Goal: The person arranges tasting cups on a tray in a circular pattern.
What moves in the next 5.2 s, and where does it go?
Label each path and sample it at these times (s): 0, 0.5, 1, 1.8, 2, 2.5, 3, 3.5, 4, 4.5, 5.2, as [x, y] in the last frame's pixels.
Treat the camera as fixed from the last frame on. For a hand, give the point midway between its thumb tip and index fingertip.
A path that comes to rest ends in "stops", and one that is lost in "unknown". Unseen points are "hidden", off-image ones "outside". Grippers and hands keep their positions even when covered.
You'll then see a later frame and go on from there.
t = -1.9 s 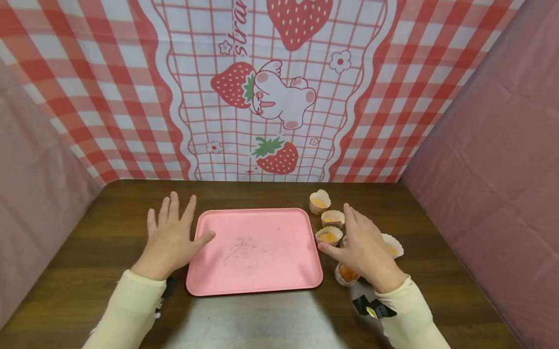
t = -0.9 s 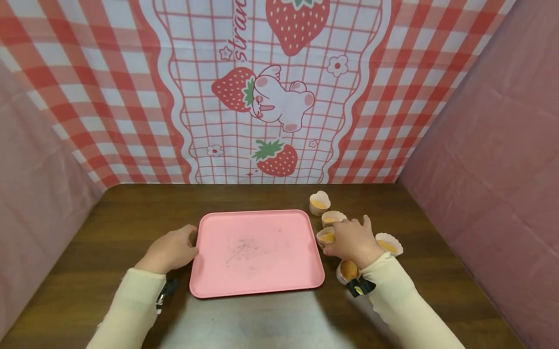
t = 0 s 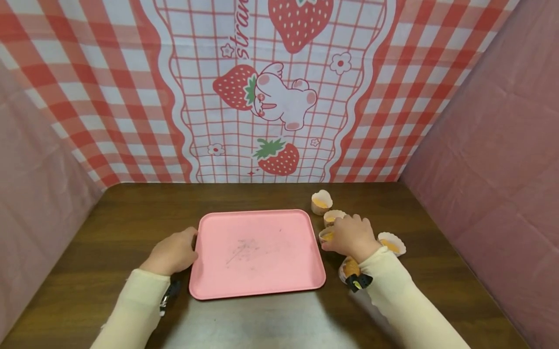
paper tasting cup with orange filling: [328, 237] [328, 237] [324, 237] [323, 224] [320, 217] [311, 218] [307, 217] [306, 215] [303, 217] [302, 219] [299, 219]
right hand: [334, 239] [334, 238] [327, 237] [325, 225] [320, 218] [312, 217] [308, 217] [307, 215] [305, 218] [304, 219] [301, 220]

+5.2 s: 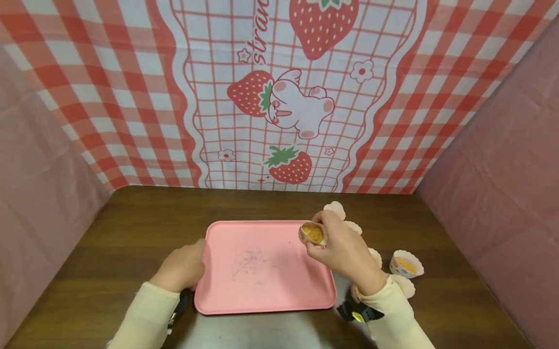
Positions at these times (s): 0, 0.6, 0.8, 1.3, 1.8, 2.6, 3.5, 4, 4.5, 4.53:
paper tasting cup with orange filling: [313, 234] [303, 233] [289, 232] [252, 222] [246, 220] [240, 222] [234, 227] stops
right hand: [315, 234] [306, 233] [293, 231] [256, 223] [251, 220] [246, 223] [240, 226] stops

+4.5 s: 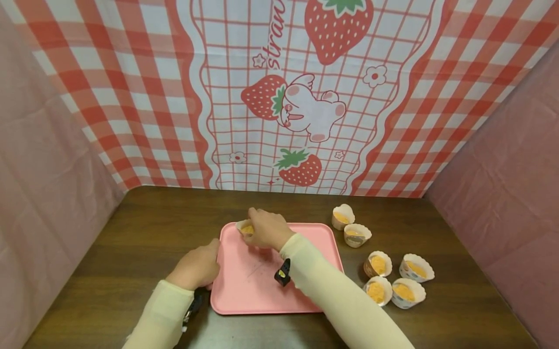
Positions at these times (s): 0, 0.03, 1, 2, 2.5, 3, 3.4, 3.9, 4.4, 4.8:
right hand: [252, 230] [252, 229] [315, 223] [334, 225] [333, 227] [332, 228] [333, 230] stops

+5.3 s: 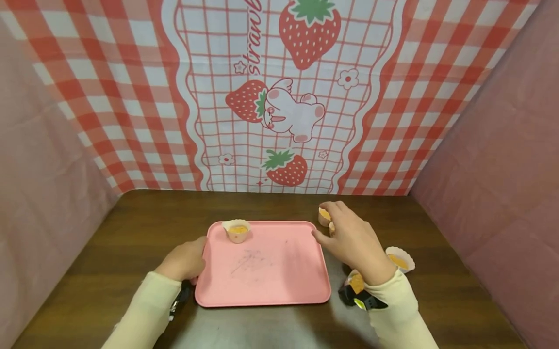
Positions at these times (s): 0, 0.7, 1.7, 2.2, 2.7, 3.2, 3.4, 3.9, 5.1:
paper tasting cup with orange filling: hidden hidden hidden [338, 228] [338, 228] [339, 230] [338, 228] [337, 226] [342, 211]
right hand: [321, 219] [319, 216] [317, 216] [329, 208] [347, 222] [349, 229] [345, 227] [341, 228] [344, 211]

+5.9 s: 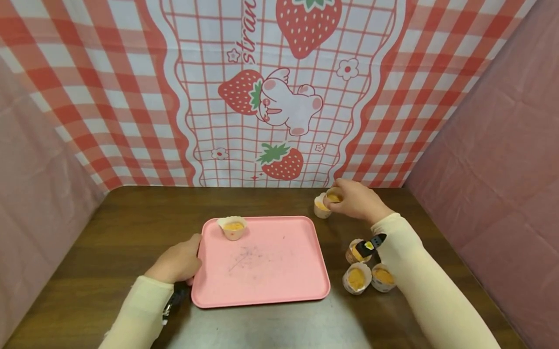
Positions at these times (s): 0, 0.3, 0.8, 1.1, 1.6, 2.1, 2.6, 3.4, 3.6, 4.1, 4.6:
paper tasting cup with orange filling: [334, 198] [325, 202] [313, 203] [313, 205] [311, 206] [309, 206] [307, 206] [304, 207] [303, 208] [301, 207] [298, 212]
right hand: [334, 199] [323, 202] [310, 203] [309, 204] [309, 204] [306, 204] [304, 206] [301, 206] [300, 207] stops

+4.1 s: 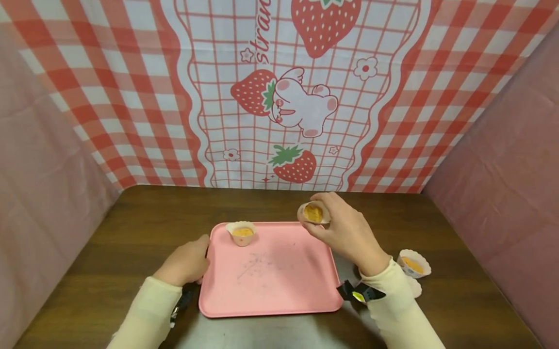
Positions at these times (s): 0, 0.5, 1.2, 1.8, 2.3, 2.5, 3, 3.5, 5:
paper tasting cup with orange filling: [314, 213] [310, 217] [306, 219] [303, 221] [300, 224] [298, 224] [296, 225] [262, 244] [233, 257]
right hand: [310, 212] [310, 216] [305, 219] [302, 221] [300, 224] [299, 224] [295, 226] [265, 244] [238, 253]

